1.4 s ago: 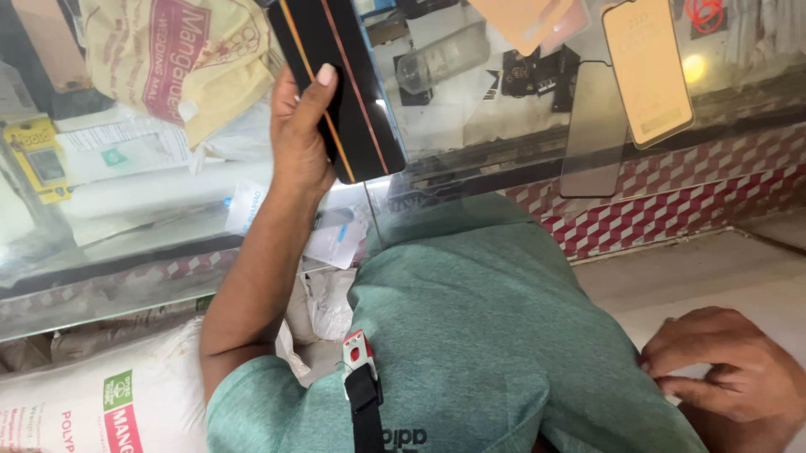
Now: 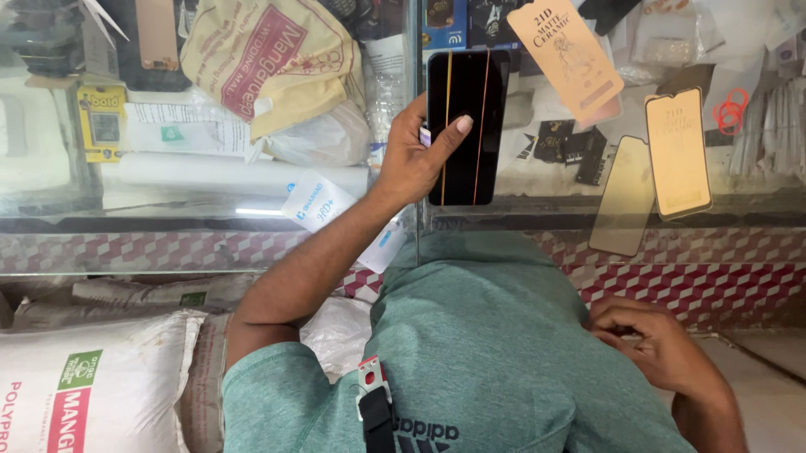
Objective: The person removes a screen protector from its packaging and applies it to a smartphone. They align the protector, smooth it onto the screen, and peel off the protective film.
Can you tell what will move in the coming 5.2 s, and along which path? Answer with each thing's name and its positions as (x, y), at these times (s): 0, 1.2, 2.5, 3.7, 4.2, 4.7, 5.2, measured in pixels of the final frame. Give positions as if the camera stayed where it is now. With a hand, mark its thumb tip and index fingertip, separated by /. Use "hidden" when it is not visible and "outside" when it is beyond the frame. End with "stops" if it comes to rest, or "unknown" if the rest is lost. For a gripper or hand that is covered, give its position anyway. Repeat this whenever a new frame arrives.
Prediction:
smartphone with blue edges: (467, 127) (514, 142) (457, 110) (476, 117) (489, 125) (475, 125) (477, 126)
left hand: (466, 119)/(470, 98) (524, 132)/(521, 128) (392, 80)/(495, 84) (415, 87)/(512, 86) (434, 87)/(520, 98) (420, 86)/(505, 87) (420, 87)/(507, 86)
right hand: (600, 342)/(593, 335) (520, 196)/(504, 187) (510, 190)/(518, 155) (505, 197)/(521, 158) (510, 200)/(524, 112) (483, 237)/(489, 176) (495, 227)/(501, 166)

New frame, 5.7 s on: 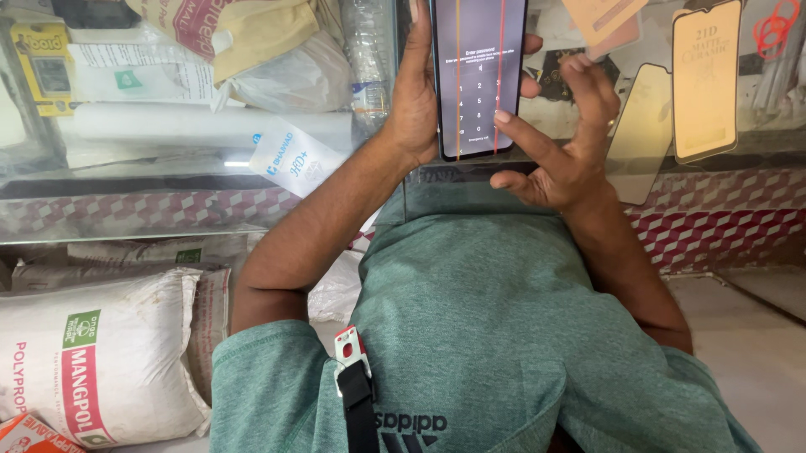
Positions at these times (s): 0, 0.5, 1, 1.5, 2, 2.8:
smartphone with blue edges: (479, 65) (477, 62) (476, 63) (473, 62) (442, 53) (446, 71)
red rubber band: (776, 26) (776, 26) (776, 26) (776, 26) (776, 26) (787, 55)
red rubber band: (771, 33) (771, 33) (771, 33) (771, 33) (771, 33) (776, 59)
left hand: (411, 16)/(515, 11) (409, 17)/(515, 13) (409, 17)/(514, 13) (406, 16)/(510, 11) (384, 10)/(482, 23) (401, 13)/(483, 31)
right hand: (491, 186)/(495, 112) (508, 182)/(512, 109) (503, 183)/(507, 109) (526, 186)/(535, 118) (755, 114)/(779, 80) (727, 69)/(736, 54)

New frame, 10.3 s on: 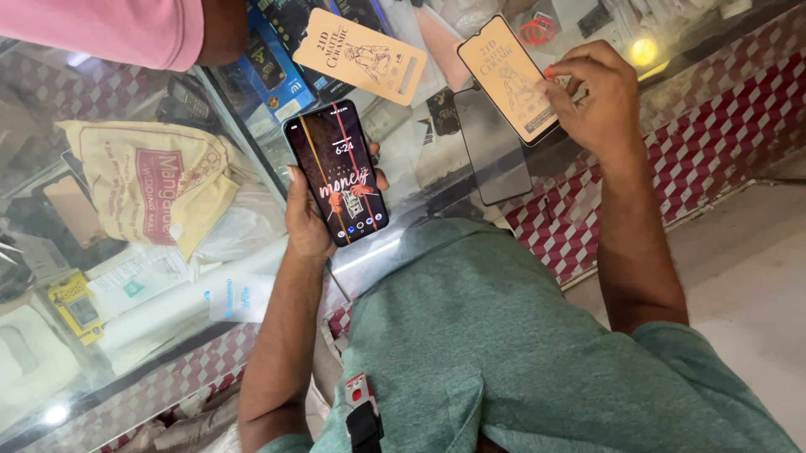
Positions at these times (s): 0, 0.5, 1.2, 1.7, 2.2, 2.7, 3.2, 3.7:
smartphone with blue edges: (336, 172) (337, 170) (331, 164) (317, 184) (416, 189) (435, 184) (392, 167) (419, 168)
red rubber band: (550, 79) (556, 60) (566, 30) (525, 101) (478, 185) (452, 179) (441, 136) (433, 153)
red rubber band: (549, 81) (497, 56) stops
left hand: (287, 167)/(352, 133) (288, 164)/(352, 133) (274, 157)/(339, 121) (256, 183)/(337, 139) (427, 233)/(417, 197) (434, 238)/(439, 200) (390, 209)/(427, 161) (435, 230)/(447, 178)
right hand: (542, 85)/(549, 74) (570, 42)/(563, 31) (581, 25)/(587, 30) (504, 274)/(528, 268) (484, 221)/(449, 125) (475, 206)/(437, 149) (574, 146)/(568, 152) (524, 180)/(452, 89)

